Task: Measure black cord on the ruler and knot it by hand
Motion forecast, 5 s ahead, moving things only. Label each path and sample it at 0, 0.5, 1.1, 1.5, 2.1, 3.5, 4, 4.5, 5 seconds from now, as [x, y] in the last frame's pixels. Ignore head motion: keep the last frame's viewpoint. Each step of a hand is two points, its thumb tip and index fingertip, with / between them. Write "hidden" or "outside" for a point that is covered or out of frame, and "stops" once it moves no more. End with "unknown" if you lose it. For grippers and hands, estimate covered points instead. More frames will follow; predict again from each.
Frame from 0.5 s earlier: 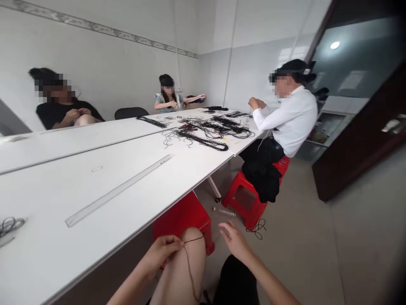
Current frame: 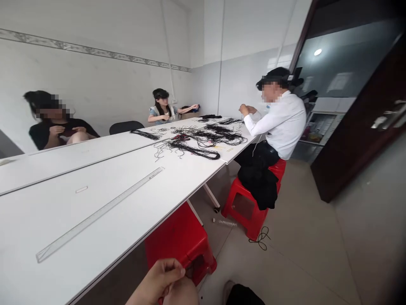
thin black cord: [166, 299] outside outside outside outside outside outside outside outside
left hand: [187, 264]/[179, 275] outside outside outside outside outside outside outside outside

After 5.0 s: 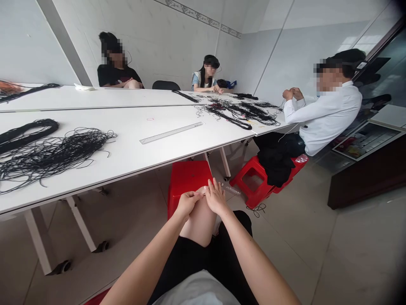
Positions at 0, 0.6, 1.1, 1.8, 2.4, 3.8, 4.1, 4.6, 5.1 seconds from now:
left hand: [205, 193]/[201, 199] [204, 193]/[200, 198] [203, 194]/[200, 198] [203, 193]/[201, 198] [203, 192]/[200, 196] [202, 191]/[199, 195] [201, 190]/[198, 196] [199, 190]/[198, 202] [193, 195]/[191, 203]
right hand: [206, 185]/[209, 179] [204, 182]/[206, 177] [203, 182]/[206, 178] [201, 181]/[206, 177] [202, 180]/[206, 176] [201, 177]/[208, 175] [202, 175]/[209, 174] unknown

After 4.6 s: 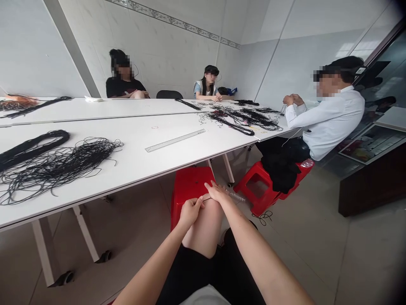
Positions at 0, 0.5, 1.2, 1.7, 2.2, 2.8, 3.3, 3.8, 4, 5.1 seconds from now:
thin black cord: [206, 199] [200, 204] [195, 206] [199, 204] [207, 201] [214, 204] [209, 211] [208, 205] [207, 203] [209, 200]
left hand: [204, 197]/[203, 210] [197, 202]/[196, 211] [190, 204]/[190, 213] [200, 195]/[202, 205] [215, 196]/[209, 200] [213, 203]/[208, 207] [207, 209]/[203, 215] [207, 203]/[203, 208] [207, 202]/[203, 207] [207, 199]/[203, 203]

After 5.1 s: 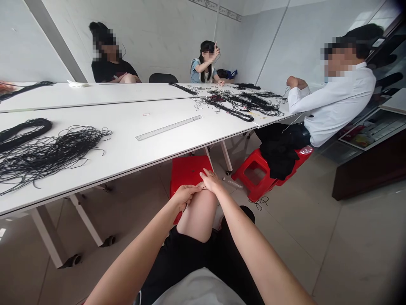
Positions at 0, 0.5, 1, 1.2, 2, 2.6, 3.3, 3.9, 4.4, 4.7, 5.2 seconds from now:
thin black cord: [204, 189] [203, 188] [205, 188] [205, 187] [204, 187] [205, 188] [199, 189] [189, 200] [194, 199] [201, 191] [210, 190]
left hand: [202, 188]/[198, 192] [201, 187]/[198, 191] [202, 188]/[197, 191] [203, 188]/[197, 191] [203, 187]/[197, 191] [202, 186]/[199, 191] [198, 183]/[195, 198] [184, 193]/[190, 200] [198, 184]/[199, 194] [211, 184]/[207, 188] [210, 187]/[202, 193]
right hand: [201, 172]/[204, 168] [200, 171]/[205, 168] [202, 170]/[207, 167] [204, 168]/[209, 166] [207, 165]/[212, 165] [206, 164]/[212, 165] [207, 164]/[212, 165] [208, 165]/[214, 166] [207, 165]/[212, 165] [209, 165]/[214, 166] [222, 170]/[216, 170]

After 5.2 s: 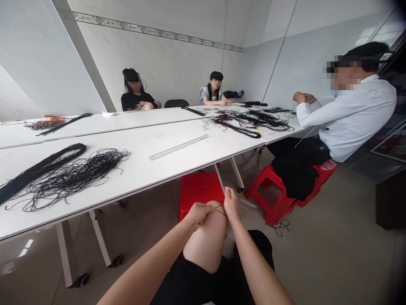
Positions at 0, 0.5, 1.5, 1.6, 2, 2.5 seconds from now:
thin black cord: [218, 209] [214, 216] [209, 212] stops
left hand: [217, 207]/[209, 212] [212, 213]/[210, 219] [210, 210]/[208, 216] stops
right hand: [229, 188]/[224, 188] [221, 220]/[217, 212] [214, 201]/[218, 193] [213, 199]/[218, 192] [213, 195]/[218, 189] [212, 195]/[218, 189]

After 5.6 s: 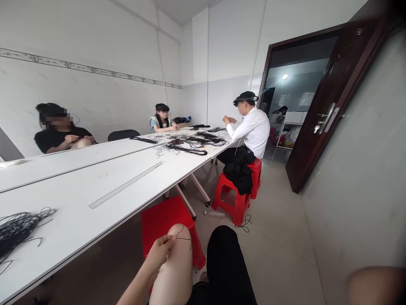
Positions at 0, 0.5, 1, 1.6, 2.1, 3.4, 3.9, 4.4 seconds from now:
left hand: [179, 235]/[173, 245] [187, 238]/[186, 248] [187, 239]/[185, 247] [177, 239]/[173, 250] [176, 238]/[173, 250] [175, 238]/[172, 246] [174, 236]/[172, 243] [174, 234]/[172, 241]

